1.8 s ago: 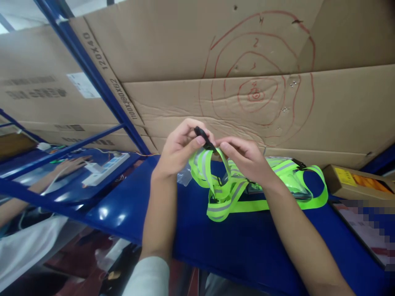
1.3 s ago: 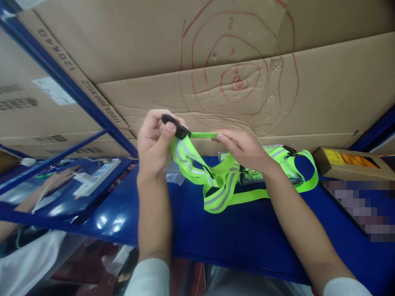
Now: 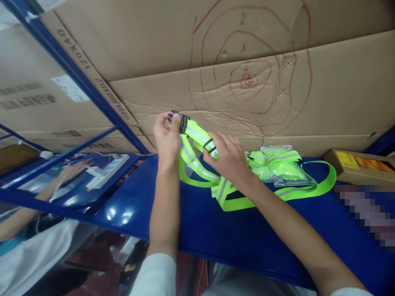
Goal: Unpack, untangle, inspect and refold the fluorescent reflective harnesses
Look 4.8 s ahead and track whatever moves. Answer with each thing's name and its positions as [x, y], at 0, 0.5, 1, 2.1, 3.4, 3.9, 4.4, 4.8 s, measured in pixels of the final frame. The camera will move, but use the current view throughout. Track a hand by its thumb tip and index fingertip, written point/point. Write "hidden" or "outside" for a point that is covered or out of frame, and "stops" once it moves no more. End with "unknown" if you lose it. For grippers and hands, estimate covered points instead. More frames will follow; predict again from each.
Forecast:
fluorescent green reflective harness with black buckle: [213, 173] [220, 175] [215, 175] [213, 181] [234, 181] [242, 178] [245, 176] [244, 180]
left hand: [180, 111]/[175, 117] [169, 111]/[163, 115] [165, 109]/[159, 112] [154, 110]/[150, 116] [229, 158]/[231, 128] [202, 122]/[199, 123] [197, 143]/[200, 141] [232, 147]/[230, 138]
right hand: [207, 148]/[206, 137] [216, 154]/[215, 144] [226, 155]/[221, 152] [200, 153]/[205, 140] [226, 135]/[226, 130] [239, 125]/[245, 123] [238, 128]/[242, 127] [228, 135]/[229, 134]

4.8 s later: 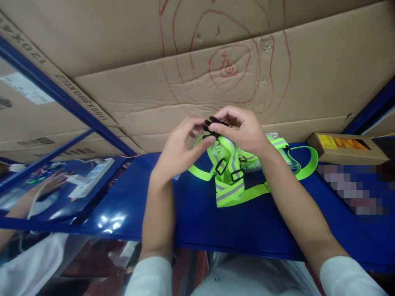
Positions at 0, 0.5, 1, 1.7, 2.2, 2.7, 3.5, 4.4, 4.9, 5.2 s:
fluorescent green reflective harness with black buckle: [228, 171] [218, 175] [212, 176] [203, 163] [201, 175] [195, 167] [192, 173] [203, 171] [211, 172] [211, 183]
left hand: [214, 140]/[211, 130] [194, 115]/[190, 120] [140, 105]/[138, 111] [120, 112]/[119, 122] [76, 121]/[97, 120] [49, 153]/[26, 150] [88, 147]/[74, 153] [76, 162]/[73, 157] unknown
right hand: [208, 127]/[210, 126] [193, 140]/[197, 138] [191, 161]/[200, 155] [210, 195]/[212, 181] [241, 164]/[239, 141] [273, 134]/[263, 125] [295, 135]/[286, 132] [317, 109]/[318, 102] [333, 113]/[327, 93] [325, 126]/[320, 105]

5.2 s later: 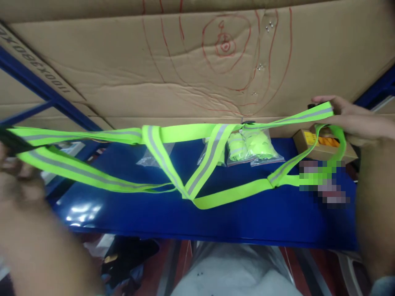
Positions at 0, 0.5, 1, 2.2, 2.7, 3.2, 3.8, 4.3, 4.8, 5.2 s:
fluorescent green reflective harness with black buckle: [197, 174] [190, 172] [186, 165] [204, 182] [193, 172] [191, 179] [201, 163] [210, 155] [205, 179] [221, 175]
right hand: [314, 122]/[313, 101] [313, 143]/[299, 110] [304, 115]/[310, 104] unknown

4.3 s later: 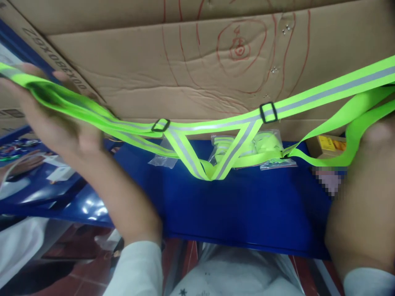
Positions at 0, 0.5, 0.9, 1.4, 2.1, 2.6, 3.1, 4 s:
fluorescent green reflective harness with black buckle: [219, 156] [218, 180] [234, 178] [229, 184] [229, 187] [234, 185] [234, 185] [235, 173]
left hand: [18, 74]/[47, 59] [158, 106]/[145, 80] [228, 159]/[227, 150] [228, 171]/[230, 159] [232, 175]/[236, 160] [234, 163]/[241, 135] [238, 160]/[241, 151] [226, 132]/[227, 132]

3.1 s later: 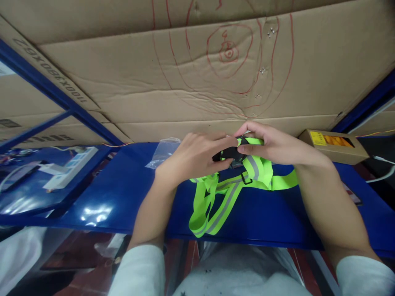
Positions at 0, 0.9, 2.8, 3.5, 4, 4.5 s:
fluorescent green reflective harness with black buckle: [228, 183] [228, 171] [190, 128] [204, 156] [195, 146] [174, 137]
left hand: [231, 158]/[234, 149] [217, 132]/[218, 132] unknown
right hand: [236, 150]/[233, 142] [253, 138]/[243, 144] [234, 137]/[223, 124] [213, 169]/[215, 164] [233, 173]/[232, 176] [235, 134]/[229, 126]

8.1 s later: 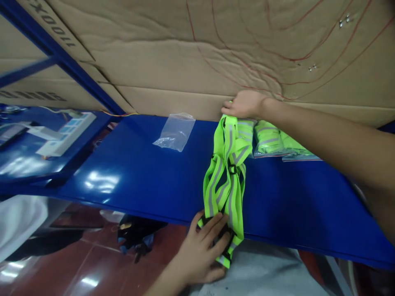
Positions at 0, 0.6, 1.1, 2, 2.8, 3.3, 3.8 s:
fluorescent green reflective harness with black buckle: [227, 177] [219, 184] [221, 187] [222, 179] [228, 177] [233, 169] [229, 166]
left hand: [231, 261]/[230, 235] [232, 236]/[237, 236] [236, 239]/[241, 237] [236, 251]/[243, 240] [248, 192]/[249, 186] [254, 184]/[250, 180] [255, 185]/[251, 177]
right hand: [233, 107]/[233, 108] [203, 124]/[200, 124] [205, 175]/[191, 164] [247, 259]/[238, 232] [267, 245]/[247, 242] [245, 212]/[236, 210] [236, 234]/[230, 205]

